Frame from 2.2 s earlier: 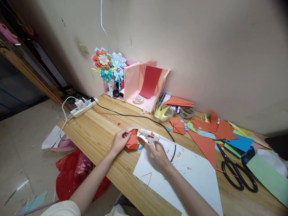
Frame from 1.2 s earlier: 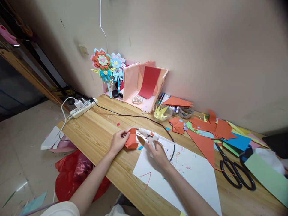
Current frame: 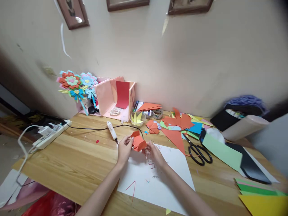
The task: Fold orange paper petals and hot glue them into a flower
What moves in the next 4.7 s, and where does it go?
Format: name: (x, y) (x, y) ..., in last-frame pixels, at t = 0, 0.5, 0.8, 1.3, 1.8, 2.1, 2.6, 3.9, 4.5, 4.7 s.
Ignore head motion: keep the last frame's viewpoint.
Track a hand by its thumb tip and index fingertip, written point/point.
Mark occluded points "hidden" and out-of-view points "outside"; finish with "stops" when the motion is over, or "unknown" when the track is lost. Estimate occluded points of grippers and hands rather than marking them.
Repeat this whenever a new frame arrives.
folded orange paper flower piece: (138, 142) (153, 146) (152, 146) (150, 146) (152, 153) (152, 153) (133, 140) (100, 136) stops
white hot glue gun: (112, 131) (112, 131) (112, 131) (112, 131) (112, 131) (112, 131) (112, 131) (118, 136) stops
left hand: (134, 138)/(134, 137) (148, 144)/(149, 138) (147, 142)/(147, 139) (148, 144)/(144, 135) (153, 150)/(152, 145) (151, 150)/(150, 151) (128, 142)/(126, 141) (98, 137)/(99, 136) stops
right hand: (148, 141)/(141, 147) (157, 148)/(155, 153) (156, 149)/(153, 153) (159, 147)/(153, 147) (157, 150)/(158, 153) (158, 147)/(155, 150) (151, 146)/(147, 147) (119, 146)/(118, 144) stops

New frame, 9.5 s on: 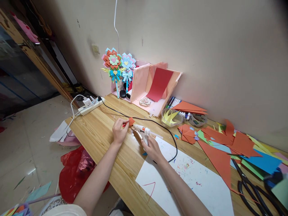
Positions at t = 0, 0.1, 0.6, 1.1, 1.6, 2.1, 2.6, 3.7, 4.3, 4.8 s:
folded orange paper flower piece: (130, 122) (130, 122) (130, 121) (127, 125) (165, 138) (174, 144) (175, 145) (176, 147) stops
white hot glue gun: (143, 130) (143, 130) (145, 129) (140, 116) stops
left hand: (128, 122)/(129, 122) (128, 122)/(129, 122) (127, 121)/(127, 120) (124, 121)/(123, 122) (164, 133)/(161, 134) (172, 139)/(169, 140) (173, 142)/(170, 143) (177, 145)/(172, 144) (179, 151)/(170, 144) (179, 152)/(174, 144)
right hand: (142, 140)/(142, 139) (142, 140)/(142, 140) (144, 137)/(143, 136) (138, 120)/(138, 118) (176, 146)/(172, 143) (181, 147)/(179, 149) (181, 148)/(181, 152) (179, 147)/(181, 155) (183, 147)/(182, 151) (182, 147)/(182, 154)

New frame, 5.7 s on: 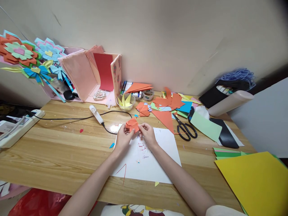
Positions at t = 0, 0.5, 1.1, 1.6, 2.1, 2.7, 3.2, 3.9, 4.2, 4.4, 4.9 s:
folded orange paper flower piece: (132, 125) (127, 123) (125, 122) (124, 121) (125, 122) (127, 122) stops
left hand: (135, 129)/(132, 125) (129, 127)/(127, 122) (125, 125)/(125, 123) (125, 124)/(125, 126) (127, 124)/(126, 124) (131, 127)/(130, 126) (127, 124)/(126, 130) stops
right hand: (138, 125)/(140, 129) (138, 117)/(137, 117) (137, 116)/(134, 118) (138, 120)/(136, 121) (133, 122)/(136, 122) (131, 126)/(135, 127) (131, 126)/(134, 128) (135, 124)/(139, 126) (134, 124)/(138, 125) (134, 124)/(137, 126) (131, 126)/(134, 127)

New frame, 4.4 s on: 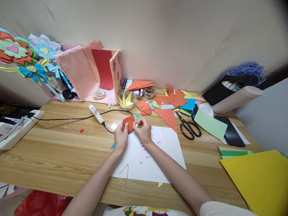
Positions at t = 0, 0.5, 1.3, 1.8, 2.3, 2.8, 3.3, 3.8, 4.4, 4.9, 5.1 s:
left hand: (128, 123)/(127, 131) (129, 124)/(129, 130) (129, 124)/(128, 131) (130, 124)/(129, 130) (129, 124)/(128, 131) (130, 124)/(129, 131) (129, 123)/(128, 130) (129, 123)/(131, 121) (129, 124)/(130, 122) (125, 121)/(124, 118) (128, 122)/(127, 121)
right hand: (135, 124)/(138, 125) (133, 125)/(136, 127) (134, 125)/(137, 126) (133, 125)/(137, 127) (134, 125)/(139, 126) (135, 124)/(138, 125) (139, 119)/(141, 119) (139, 120)/(137, 118) (136, 127)/(132, 127) (133, 128)/(131, 124) (137, 122)/(135, 119)

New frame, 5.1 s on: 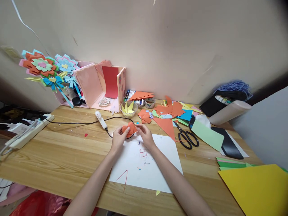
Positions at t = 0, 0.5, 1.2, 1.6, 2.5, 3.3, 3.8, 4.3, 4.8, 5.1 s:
left hand: (129, 128)/(128, 128) (130, 130)/(130, 129) (128, 127)/(132, 130) (132, 131)/(131, 132) (134, 133)/(134, 135) (133, 132)/(132, 136) (131, 131)/(131, 134) (134, 133)/(133, 137) (132, 132)/(131, 135) (131, 131)/(130, 135)
right hand: (138, 129)/(136, 126) (133, 133)/(132, 133) (139, 131)/(136, 131) (137, 129)/(136, 127) (136, 131)/(134, 131) (136, 129)/(135, 135) (139, 127)/(138, 128) (135, 130)/(135, 131) (139, 129)/(136, 129) (139, 130)/(139, 128)

